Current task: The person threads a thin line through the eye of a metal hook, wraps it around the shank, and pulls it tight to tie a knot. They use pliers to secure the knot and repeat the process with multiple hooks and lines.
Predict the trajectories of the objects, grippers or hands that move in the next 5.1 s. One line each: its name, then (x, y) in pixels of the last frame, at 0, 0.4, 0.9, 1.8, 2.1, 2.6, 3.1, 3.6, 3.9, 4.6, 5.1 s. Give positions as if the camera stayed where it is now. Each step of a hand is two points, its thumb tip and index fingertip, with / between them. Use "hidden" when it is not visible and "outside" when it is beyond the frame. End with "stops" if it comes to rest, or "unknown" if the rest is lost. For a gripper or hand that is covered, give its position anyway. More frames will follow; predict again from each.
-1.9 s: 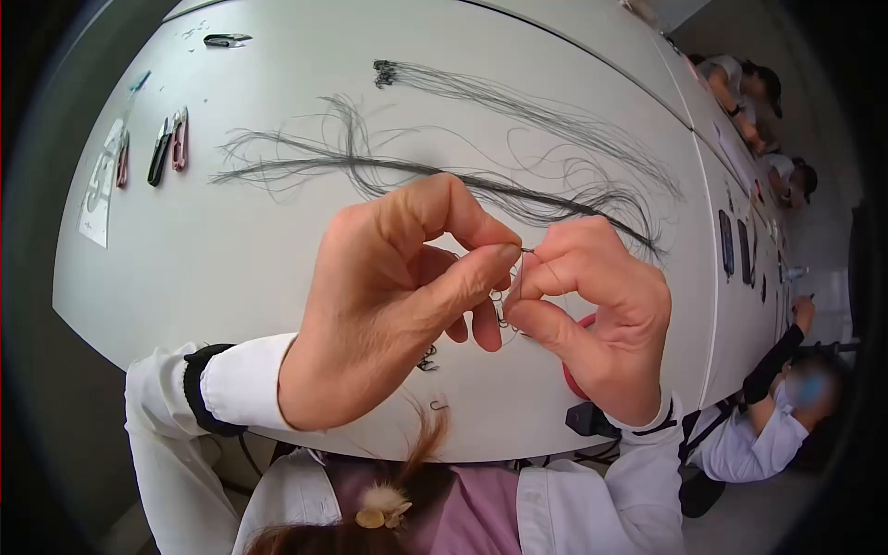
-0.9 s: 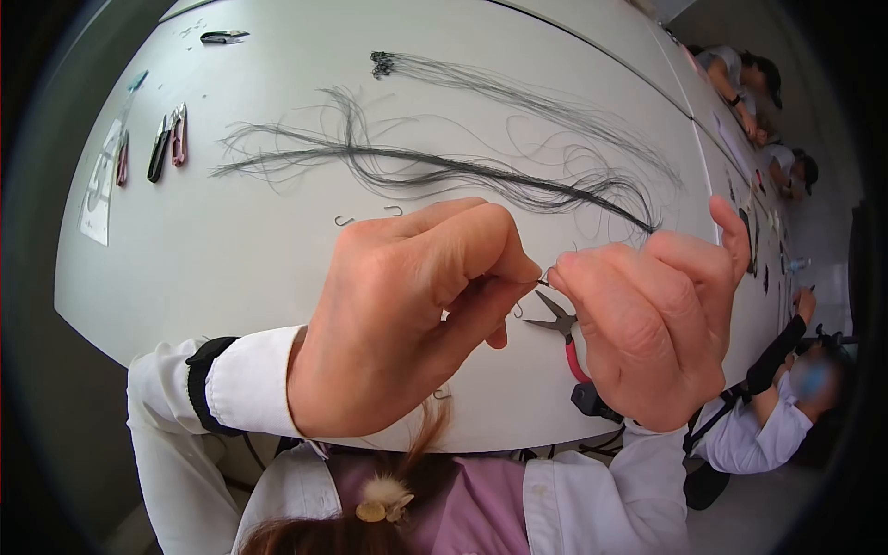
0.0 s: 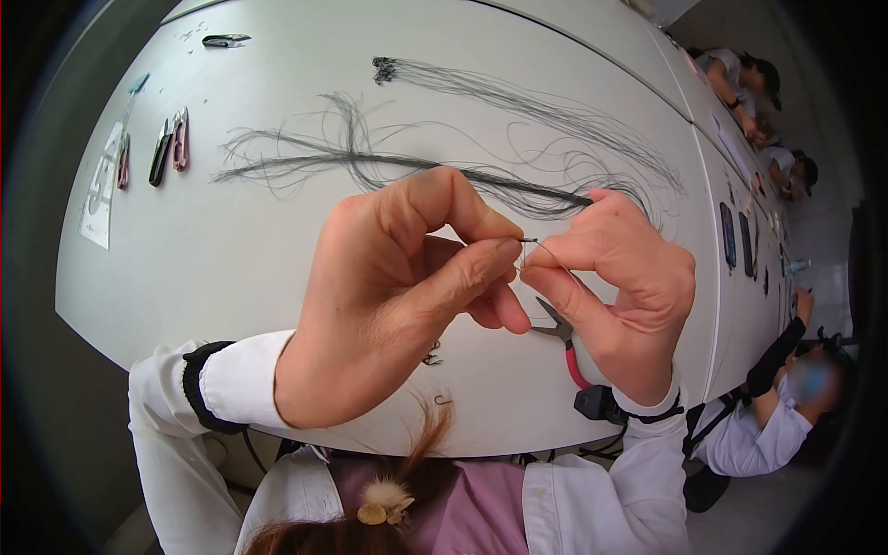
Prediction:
small metal fishing hook: (526, 240) (526, 253) (538, 291) (530, 243) (528, 243) (520, 250) (532, 281) (536, 291) (537, 286) (540, 285) (520, 244)
thin dark fishing line: (552, 258) (547, 270) (546, 277) (529, 256) (527, 256) (528, 269) (533, 291) (540, 277) (538, 278) (538, 284) (512, 273)
left hand: (513, 249)/(503, 248) (508, 260)/(500, 261) (505, 286)/(499, 296) (516, 250)/(508, 253) (514, 234)/(505, 246) (505, 247)/(487, 258) (494, 283)/(492, 289) (496, 289)/(494, 295) (500, 290)/(499, 297) (502, 280)/(503, 283) (506, 237)/(493, 246)
right hand: (540, 274)/(546, 273) (534, 321)/(534, 296) (570, 294)/(571, 265) (551, 261)/(551, 252) (552, 265)/(554, 251) (536, 297)/(537, 277) (546, 300)/(557, 287) (554, 269)/(568, 259) (550, 266)/(562, 263) (519, 292)/(527, 276) (519, 299)/(532, 289)

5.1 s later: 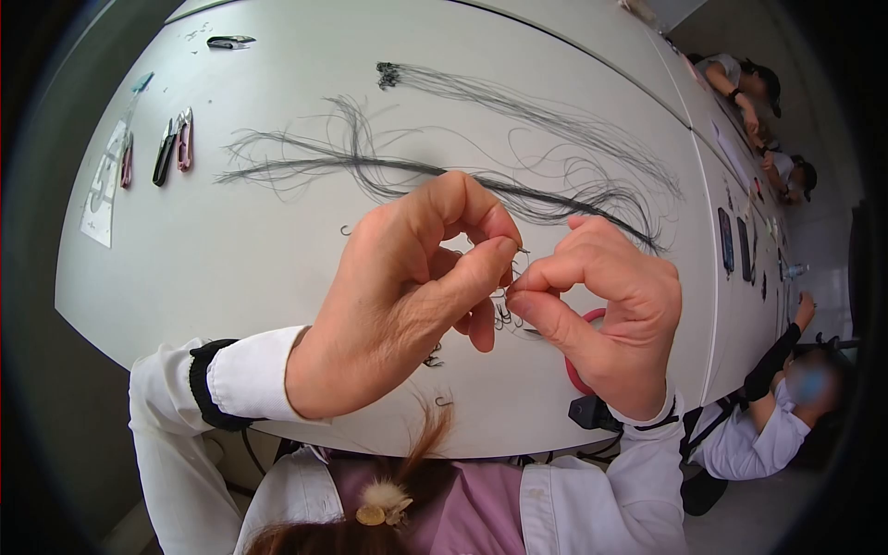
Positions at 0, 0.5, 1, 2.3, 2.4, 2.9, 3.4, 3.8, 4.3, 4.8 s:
small metal fishing hook: (522, 250) (519, 250) (480, 187) (516, 246) (517, 246) (514, 246) (512, 249) (482, 166) (469, 138) (452, 129)
thin dark fishing line: (513, 277) (521, 282) (386, 357) (529, 269) (529, 266) (525, 265) (522, 270) (490, 201) (438, 206) (409, 245)
left hand: (508, 243)/(495, 251) (507, 236)/(504, 249) (474, 179)/(473, 187) (516, 228)/(501, 247) (519, 229)/(498, 246) (506, 241)/(496, 257) (510, 250)/(490, 260) (470, 160)/(470, 176) (451, 145)/(453, 149) (439, 128)/(441, 138)
right hand: (519, 302)/(533, 292) (530, 298)/(540, 298) (406, 414)/(408, 407) (566, 249)/(564, 235) (545, 258)/(543, 244) (540, 246)/(548, 243) (535, 247)/(540, 241) (506, 245)/(511, 223) (427, 229)/(400, 209) (424, 264)/(436, 256)

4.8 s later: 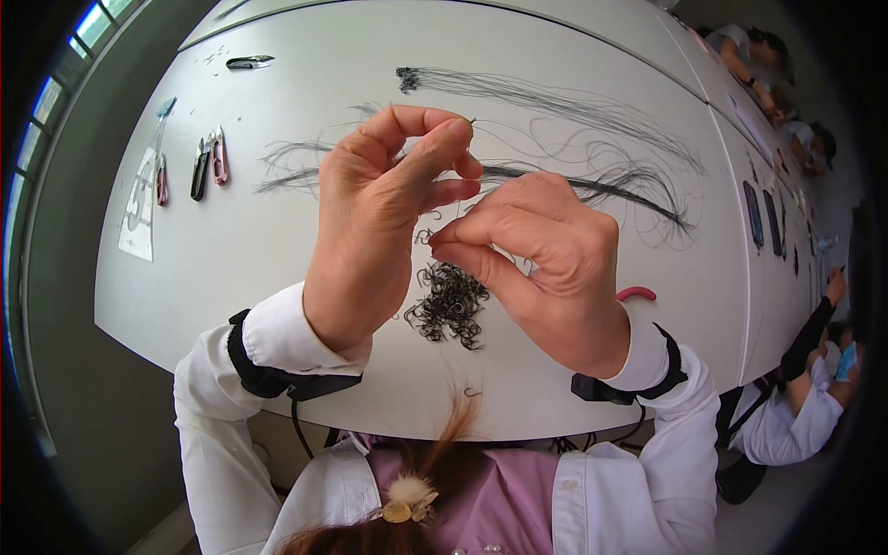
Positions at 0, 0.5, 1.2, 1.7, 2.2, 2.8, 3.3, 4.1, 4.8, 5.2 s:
small metal fishing hook: (470, 122) (471, 135) (543, 196) (544, 209) (544, 214) (535, 219) (535, 221) (536, 225) stops
thin dark fishing line: (443, 229) (399, 313) (569, 216) (549, 216) (548, 221) (537, 224) (537, 227) stops
left hand: (459, 122)/(462, 131) (458, 129)/(457, 139) (539, 194)/(512, 200) (542, 207)/(523, 215) (539, 213)/(526, 221) (528, 220)/(505, 230) (525, 226)/(506, 238) (522, 231)/(505, 233) (517, 233)/(502, 234) (529, 238)/(500, 242)
right hand: (458, 246)/(469, 237) (436, 421)/(440, 405) (586, 249)/(596, 181) (564, 220)/(568, 209) (561, 223)/(568, 213) (560, 234)/(560, 222) stops

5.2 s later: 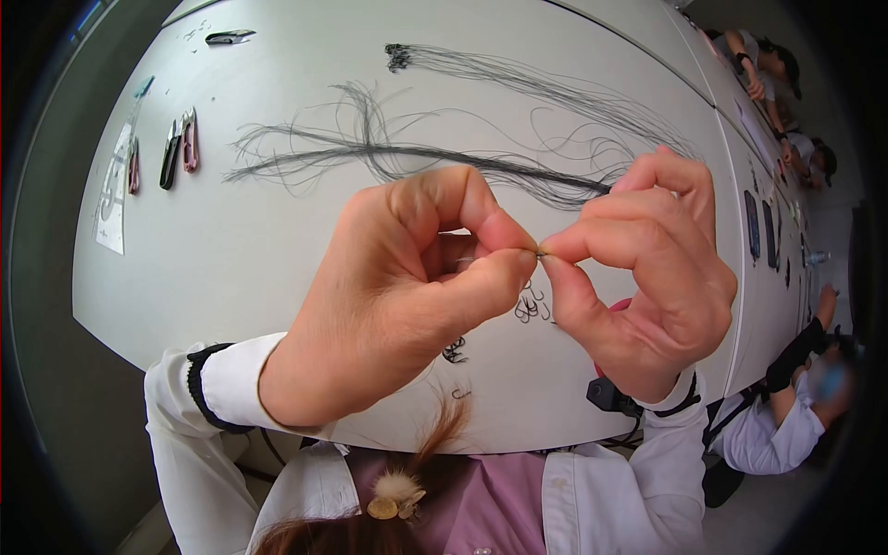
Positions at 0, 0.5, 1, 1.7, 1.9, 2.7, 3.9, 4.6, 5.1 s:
small metal fishing hook: (538, 255) (542, 256) (553, 273) (564, 298) (565, 308) (558, 308) (549, 264) (540, 271) (540, 293)
thin dark fishing line: (541, 261) (543, 260) (551, 279) (561, 299) (562, 308) (555, 307) (551, 266) (544, 275) (546, 293)
left hand: (530, 267)/(493, 272) (516, 274)/(491, 270) (493, 282)/(506, 286) (483, 303)/(550, 300) (485, 298)/(504, 334) (476, 313)/(534, 319) (516, 274)/(515, 260) (507, 273)/(502, 267) (511, 298)/(509, 291)
right hand: (564, 254)/(568, 240) (571, 259)/(576, 247) (569, 288)/(574, 276) (589, 302)/(591, 290) (590, 314)/(590, 306) (582, 308)/(590, 309) (569, 276)/(581, 269) (561, 279)/(572, 272) (567, 290)/(580, 278)

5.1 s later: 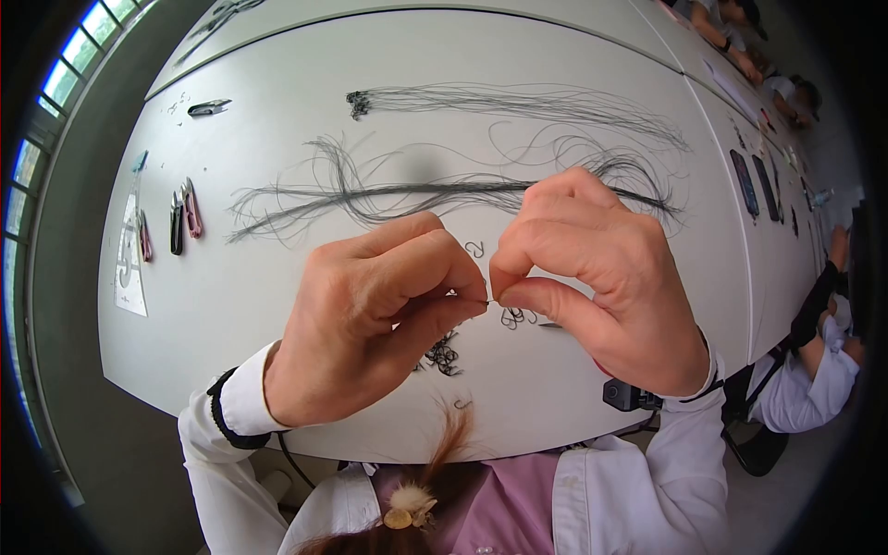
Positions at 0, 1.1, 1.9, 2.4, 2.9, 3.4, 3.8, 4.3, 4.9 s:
red-handled pliers: (583, 332) (627, 301) (596, 310) (591, 316) (666, 272) (765, 261) (782, 273) (781, 271) (723, 284)
small metal fishing hook: (488, 301) (495, 317) (499, 330) (501, 331) (460, 279) (406, 274) (390, 280) (380, 272) (411, 242)
thin dark fishing line: (494, 300) (515, 307) (512, 326) (507, 330) (538, 268) (602, 238) (611, 238) (603, 235) (535, 284)
left hand: (465, 310)/(457, 304) (473, 324)/(460, 321) (477, 342)/(466, 337) (478, 341)/(471, 338) (437, 291)/(426, 293) (384, 285)/(374, 289) (371, 296)/(358, 298) (366, 284)/(351, 289) (404, 249)/(385, 256)
right hand: (517, 294)/(522, 281) (635, 346)/(648, 294) (637, 284)/(630, 259) (625, 280)/(624, 270) (691, 279)/(684, 255) (767, 281)/(772, 258) (781, 291)/(787, 272) (778, 279)/(782, 276) (728, 304)/(737, 275)

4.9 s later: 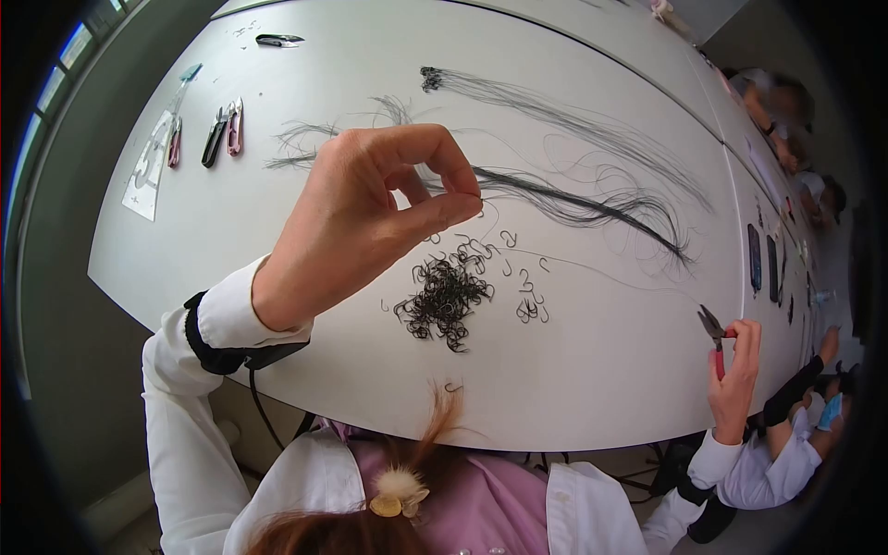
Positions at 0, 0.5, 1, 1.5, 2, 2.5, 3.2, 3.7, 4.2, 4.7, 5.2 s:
red-handled pliers: (719, 334) (591, 337) (581, 330) stops
small metal fishing hook: (481, 200) (516, 230) (531, 251) (532, 250) (523, 246) (522, 255) (436, 135) (444, 70) (438, 71) stops
thin dark fishing line: (583, 266) (600, 270) (597, 268) (547, 261) (537, 259) (527, 271) (561, 166) (599, 127) (592, 124) (582, 121) (582, 121)
left hand: (472, 205)/(454, 206) (498, 235)/(485, 226) (495, 261)/(493, 247) (507, 275)/(503, 245) (516, 274)/(508, 246) (505, 262)/(492, 260) (430, 138)/(421, 141) (439, 74)/(434, 73) (429, 74)/(430, 68) (408, 204)/(409, 193) (409, 204)/(412, 189)
right hand: (719, 354)/(733, 329) (587, 379)/(608, 315) (563, 304)/(568, 250) (551, 252)/(547, 249) (540, 253)/(536, 253) (529, 266)/(530, 262) (694, 196)/(690, 213) (732, 211)/(734, 219) (727, 174)/(724, 164) (486, 206)/(488, 199) (475, 189)/(478, 192)

